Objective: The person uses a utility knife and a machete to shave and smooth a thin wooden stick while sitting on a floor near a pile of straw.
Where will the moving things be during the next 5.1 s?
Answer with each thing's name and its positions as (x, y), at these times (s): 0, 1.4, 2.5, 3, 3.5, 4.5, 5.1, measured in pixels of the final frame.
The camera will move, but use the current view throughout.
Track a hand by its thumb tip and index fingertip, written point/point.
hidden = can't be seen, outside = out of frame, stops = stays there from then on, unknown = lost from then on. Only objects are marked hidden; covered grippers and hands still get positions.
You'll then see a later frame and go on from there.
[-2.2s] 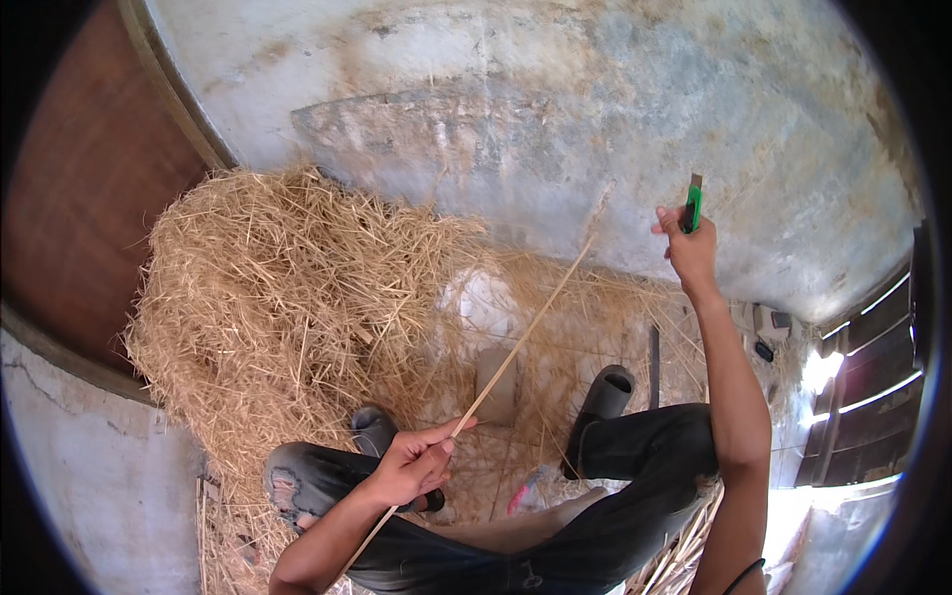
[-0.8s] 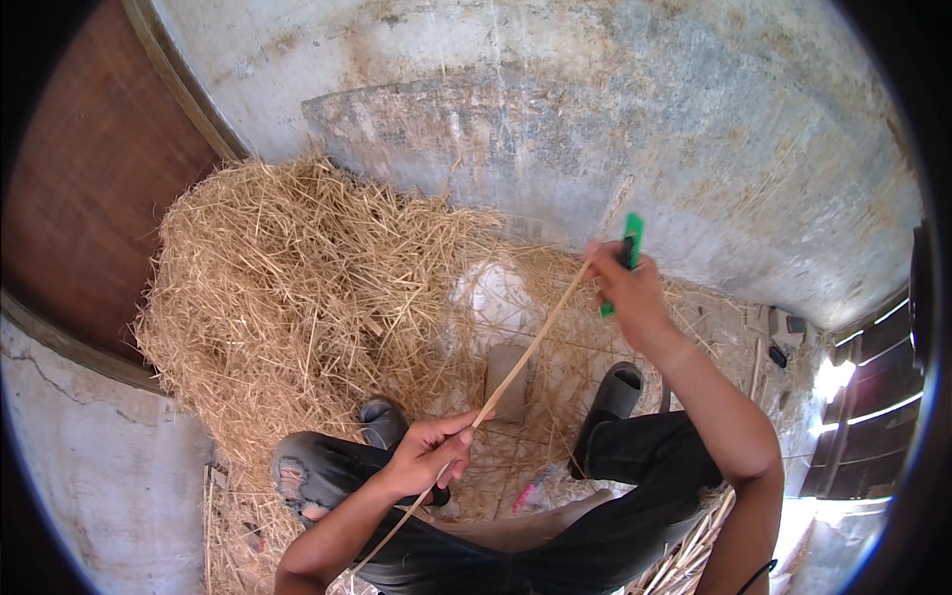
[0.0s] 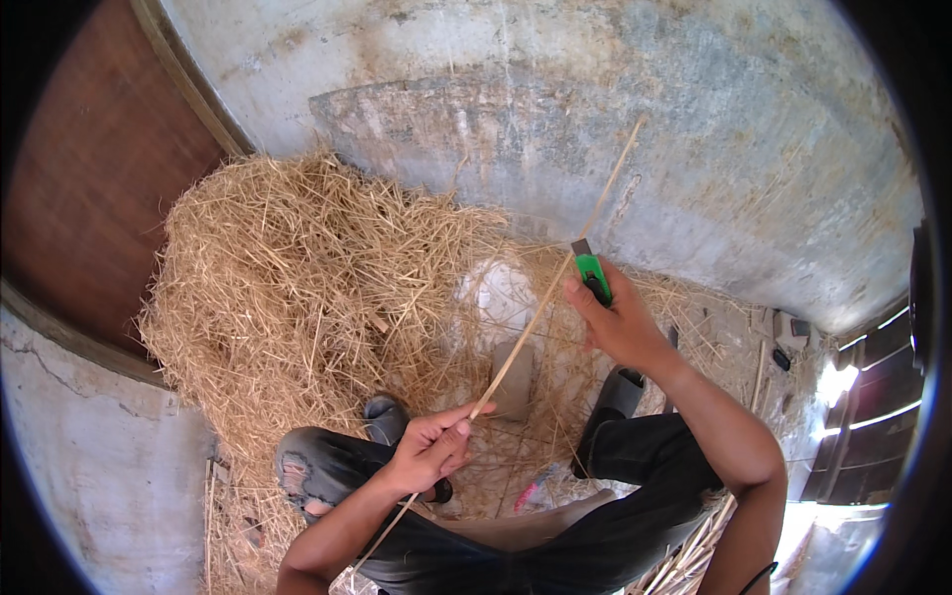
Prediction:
thin wooden stick: (506, 366) (503, 366) (517, 377) (496, 357) (517, 361) (499, 353) (476, 348)
green utility knife: (595, 281) (602, 296) (590, 299) (587, 270) (648, 258) (602, 273) (567, 334)
left hand: (463, 424)/(490, 401) (456, 429)/(479, 407) (472, 438)/(483, 411) (458, 421)/(477, 396) (466, 426)/(490, 408) (458, 416)/(479, 395) (451, 406)/(472, 385)
right hand: (571, 277)/(569, 291) (594, 272)/(613, 322) (582, 304)/(593, 294) (592, 268)/(595, 285) (623, 239)/(632, 261) (584, 270)/(592, 286) (550, 319)/(571, 339)

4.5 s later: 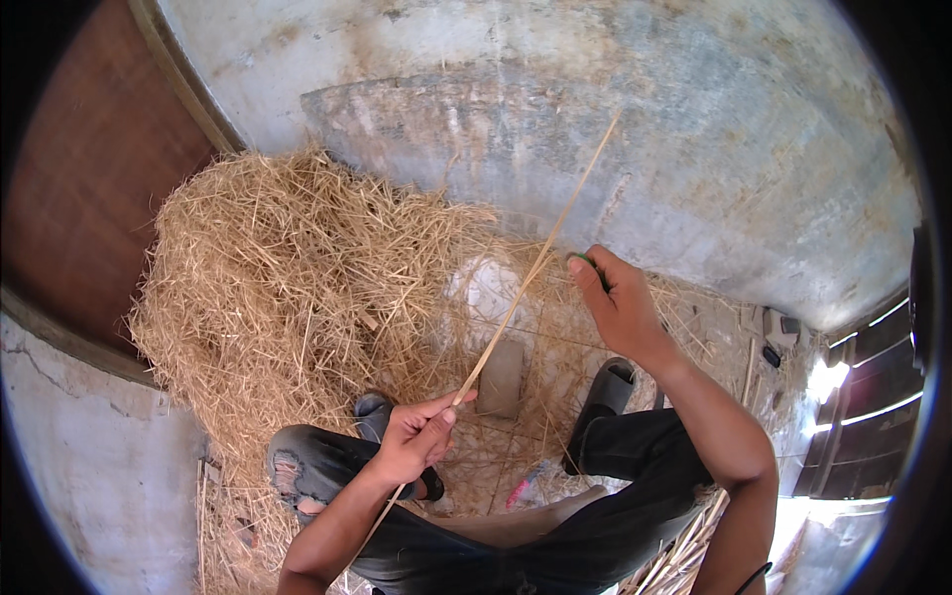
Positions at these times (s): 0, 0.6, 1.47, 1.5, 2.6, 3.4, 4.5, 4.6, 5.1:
thin wooden stick: (489, 350) (467, 345) (464, 350) (457, 341) (495, 346) (483, 343) (470, 335) (391, 316) (62, 253)
green utility knife: (592, 269) (557, 330) (507, 419) (495, 445) (544, 306) (566, 288) (562, 310) (558, 316) (523, 359)
left hand: (449, 412)/(470, 391) (443, 402)/(463, 382) (453, 395)/(461, 372) (449, 388)/(457, 366) (460, 409)/(479, 385) (451, 400)/(468, 379) (450, 390)/(463, 375) (387, 361)/(396, 375) (85, 253)/(58, 209)
right hand: (574, 266)/(582, 282) (541, 315)/(561, 335) (507, 423)/(512, 413) (497, 448)/(502, 437) (538, 299)/(559, 314) (541, 296)/(562, 325) (525, 318)/(525, 317) (521, 328)/(524, 327) (477, 374)/(484, 381)

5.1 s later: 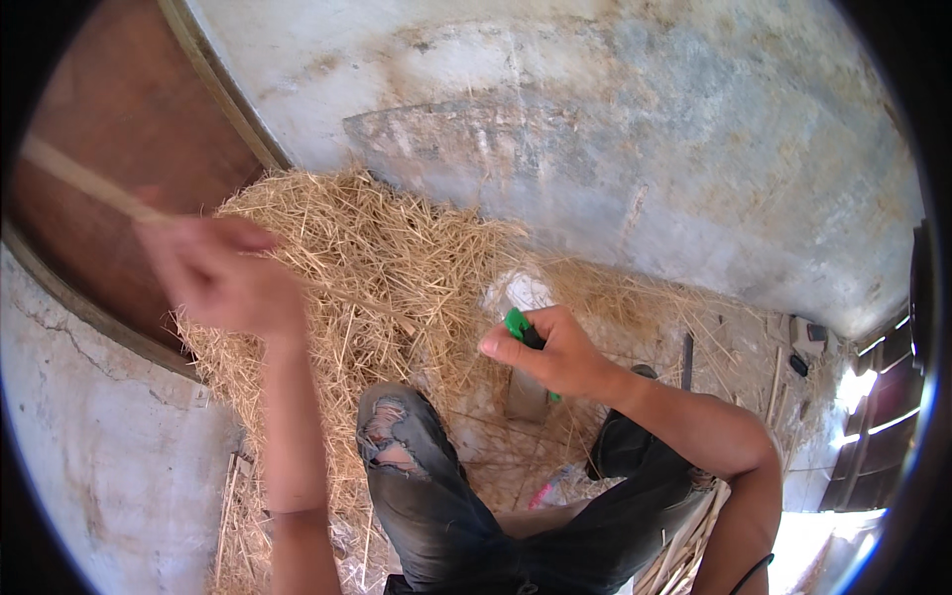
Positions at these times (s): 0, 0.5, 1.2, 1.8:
thin wooden stick: (156, 222) (341, 243) (473, 324) (511, 355)
green utility knife: (528, 338) (538, 363) (660, 245) (692, 234)
left hand: (179, 223)/(152, 191) (416, 270)/(377, 238) (330, 346)/(408, 340) (448, 423)/(472, 399)
right hand: (487, 347)/(496, 359) (528, 292)/(497, 327) (641, 207)/(640, 222) (686, 185)/(673, 200)

